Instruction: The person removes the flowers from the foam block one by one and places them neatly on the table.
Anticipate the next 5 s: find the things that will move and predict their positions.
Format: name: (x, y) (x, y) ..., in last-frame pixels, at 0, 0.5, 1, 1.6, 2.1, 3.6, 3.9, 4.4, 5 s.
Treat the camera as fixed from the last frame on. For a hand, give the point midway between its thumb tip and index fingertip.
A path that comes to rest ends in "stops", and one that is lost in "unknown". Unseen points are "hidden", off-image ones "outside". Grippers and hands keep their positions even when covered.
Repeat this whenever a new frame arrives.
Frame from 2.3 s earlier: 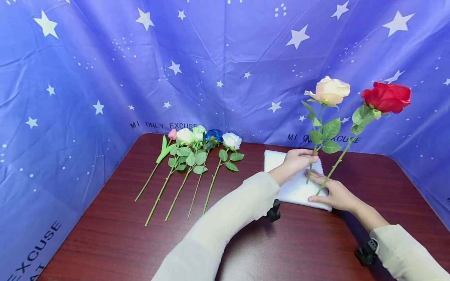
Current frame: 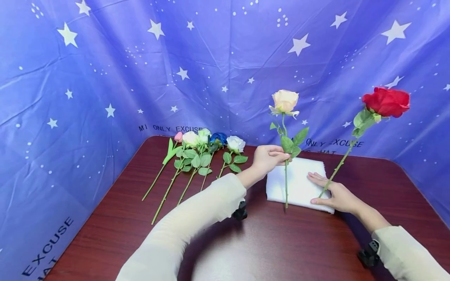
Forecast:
peach rose: (286, 144) (268, 155) (259, 169) (245, 173) (236, 171) stops
left hand: (292, 155) (273, 168) (260, 180) (249, 182) (237, 178) (234, 172) (239, 167) (249, 160) (295, 156)

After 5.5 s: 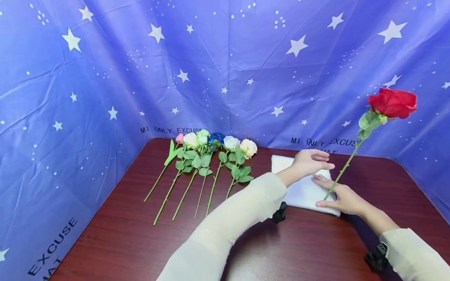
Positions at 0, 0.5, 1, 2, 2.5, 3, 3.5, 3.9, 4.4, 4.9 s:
red rose: (362, 139) (362, 140) (343, 141) (312, 143) (300, 146) (309, 145) (305, 139) (293, 145) (278, 157) (268, 166)
left hand: (337, 162) (353, 171) (346, 169) (326, 163) (317, 164) (321, 165) (322, 157) (304, 159) (286, 168) (275, 176)

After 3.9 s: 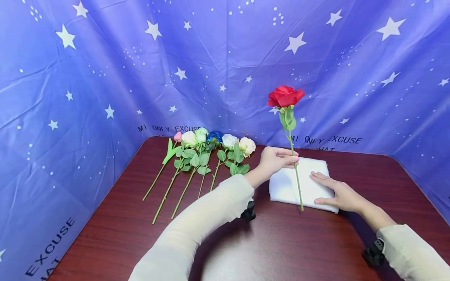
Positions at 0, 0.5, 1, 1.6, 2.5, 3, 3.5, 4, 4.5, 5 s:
red rose: (291, 143) (276, 155) (266, 164) (260, 172) (256, 171) (257, 173) (259, 175) stops
left hand: (303, 157) (285, 166) (274, 174) (268, 180) (263, 178) (262, 179) (264, 183) stops

